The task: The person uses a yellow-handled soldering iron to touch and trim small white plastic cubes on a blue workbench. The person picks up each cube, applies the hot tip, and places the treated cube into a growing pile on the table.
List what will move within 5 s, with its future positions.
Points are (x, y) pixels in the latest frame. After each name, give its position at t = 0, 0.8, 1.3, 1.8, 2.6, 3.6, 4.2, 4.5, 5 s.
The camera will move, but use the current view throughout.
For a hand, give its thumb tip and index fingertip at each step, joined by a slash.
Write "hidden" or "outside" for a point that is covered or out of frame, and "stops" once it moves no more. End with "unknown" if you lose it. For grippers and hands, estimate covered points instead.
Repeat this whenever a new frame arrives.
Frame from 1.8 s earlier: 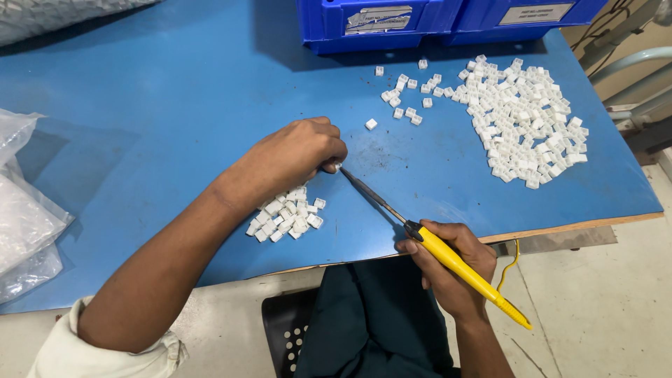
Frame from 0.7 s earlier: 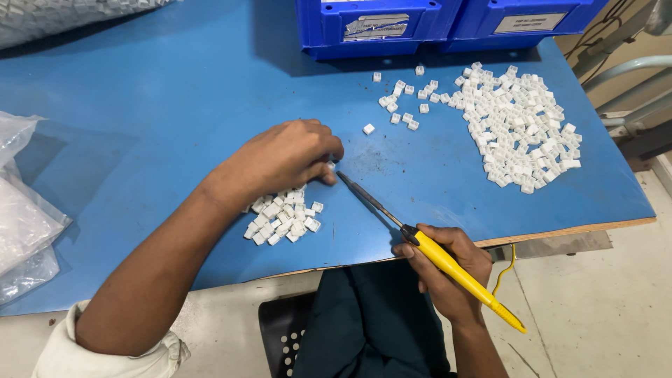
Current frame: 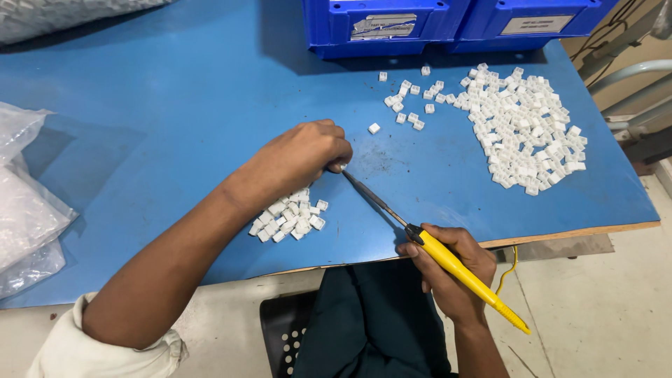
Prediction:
small white plastic cube: (342, 166) (408, 101) stops
small white plastic cube: hidden hidden (327, 161) (333, 165) (338, 165) (335, 166) (340, 166) (337, 160) (373, 78)
left hand: (324, 167)/(334, 164) (310, 191)/(306, 165) (324, 164)/(320, 158) (326, 162)/(328, 161) (323, 164)/(333, 161) (322, 165)/(327, 164) (328, 163)/(331, 165) (330, 158)/(328, 152) (329, 211)/(316, 196)

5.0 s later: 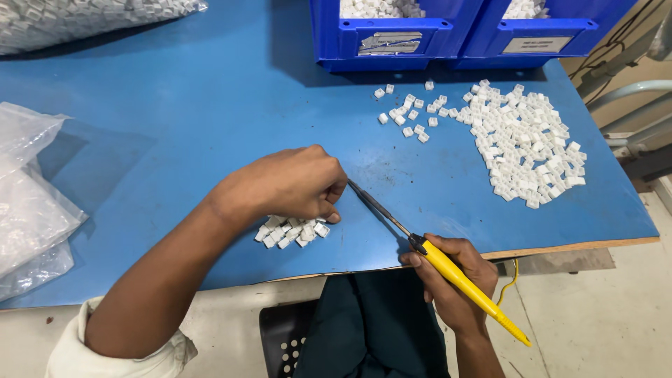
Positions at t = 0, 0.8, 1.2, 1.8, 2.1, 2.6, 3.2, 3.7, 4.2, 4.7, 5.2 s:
small white plastic cube: hidden (329, 182) (338, 179) (343, 180) (344, 180) (344, 178) (340, 176) (344, 182) (345, 179) (405, 121) (405, 121)
small white plastic cube: hidden hidden (318, 215) (318, 215) (318, 215) (318, 215) (318, 215) (318, 215) (318, 215) (318, 215) (325, 197)
left hand: (333, 222)/(320, 207) (329, 183)/(329, 177) (336, 181)/(332, 175) (332, 179)/(334, 178) (327, 178)/(334, 179) (331, 177)/(355, 177) (327, 174)/(333, 174) (327, 185)/(333, 184) (330, 175)/(336, 177) (331, 206)/(324, 186) (324, 191)/(324, 193)

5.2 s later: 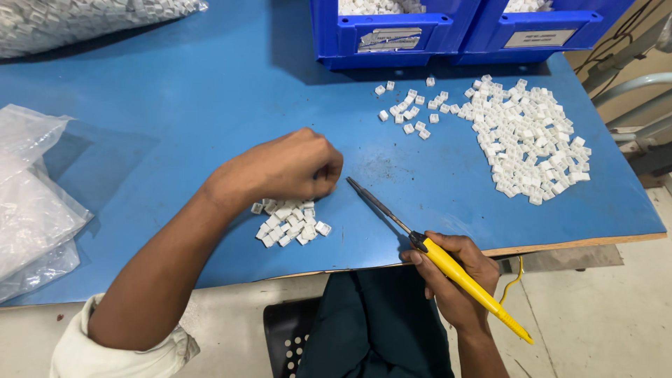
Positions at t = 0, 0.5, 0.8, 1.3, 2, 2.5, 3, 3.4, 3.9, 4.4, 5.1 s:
small white plastic cube: (326, 190) (333, 172) (335, 169) (344, 173) (342, 170) (343, 165) (341, 174) (343, 176) (342, 170) (413, 122) (413, 122)
left hand: (325, 184)/(325, 186) (332, 171)/(329, 168) (335, 168)/(330, 166) (338, 173)/(337, 174) (333, 166)/(343, 162) (343, 178)/(345, 168) (335, 171)/(333, 172) (327, 176)/(332, 176) (328, 165)/(335, 168) (330, 208)/(322, 187) (328, 213)/(326, 205)

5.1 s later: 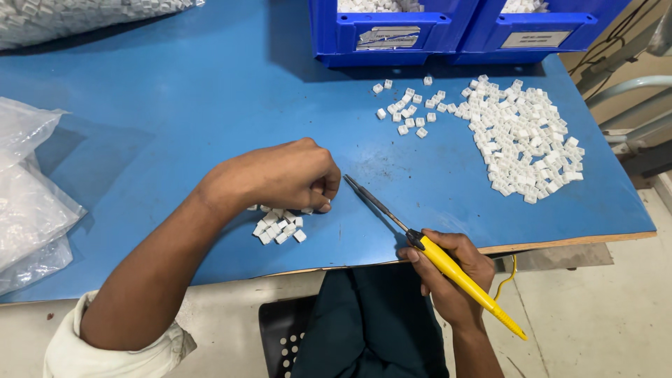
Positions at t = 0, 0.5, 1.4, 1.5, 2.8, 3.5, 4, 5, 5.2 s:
small white plastic cube: hidden (333, 164) (329, 167) (330, 166) (342, 170) (336, 169) (342, 173) (392, 128) (392, 128)
left hand: (325, 210)/(323, 203) (333, 171)/(330, 160) (326, 181)/(321, 160) (327, 170)/(338, 156) (330, 166)/(339, 168) (337, 181)/(346, 164) (326, 173)/(333, 174) (334, 207)/(328, 174) (324, 216)/(317, 196)

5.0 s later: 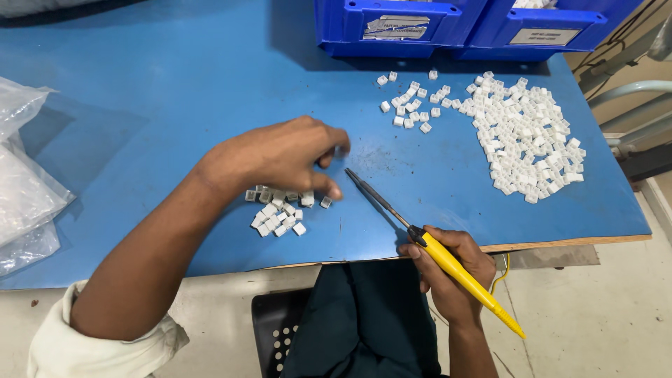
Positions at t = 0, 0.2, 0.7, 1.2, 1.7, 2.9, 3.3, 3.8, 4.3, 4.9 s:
small white plastic cube: (326, 202) (327, 191) (329, 168) (340, 170) (345, 169) (342, 170) (346, 166) (342, 161) (389, 114) (389, 114)
left hand: (336, 202)/(331, 168) (326, 210)/(319, 190) (332, 173)/(327, 165) (332, 168)/(331, 171) (333, 165)/(336, 169) (332, 169)/(331, 169) (332, 163)/(335, 166) (338, 165)/(330, 159) (313, 202)/(312, 194) (340, 171)/(345, 160)

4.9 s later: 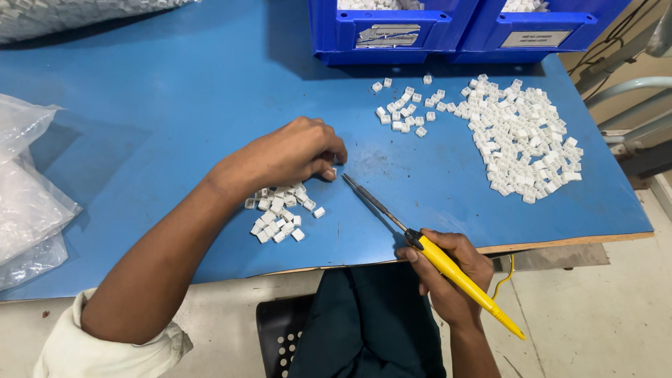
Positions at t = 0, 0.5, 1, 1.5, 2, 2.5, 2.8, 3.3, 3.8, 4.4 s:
small white plastic cube: (333, 170) (336, 167) (341, 172) (343, 171) (345, 166) (337, 167) (343, 172) (343, 169) (394, 131) (394, 131)
small white plastic cube: (318, 212) (318, 212) (318, 212) (318, 212) (318, 212) (318, 212) (318, 212) (318, 212) (326, 191) (334, 167)
left hand: (338, 174)/(343, 164) (334, 178)/(332, 166) (336, 171)/(334, 173) (329, 168)/(334, 171) (327, 167)/(350, 166) (322, 166)/(328, 167) (336, 172)/(336, 173) (331, 164)/(335, 166) (330, 223)/(332, 193) (337, 173)/(337, 168)

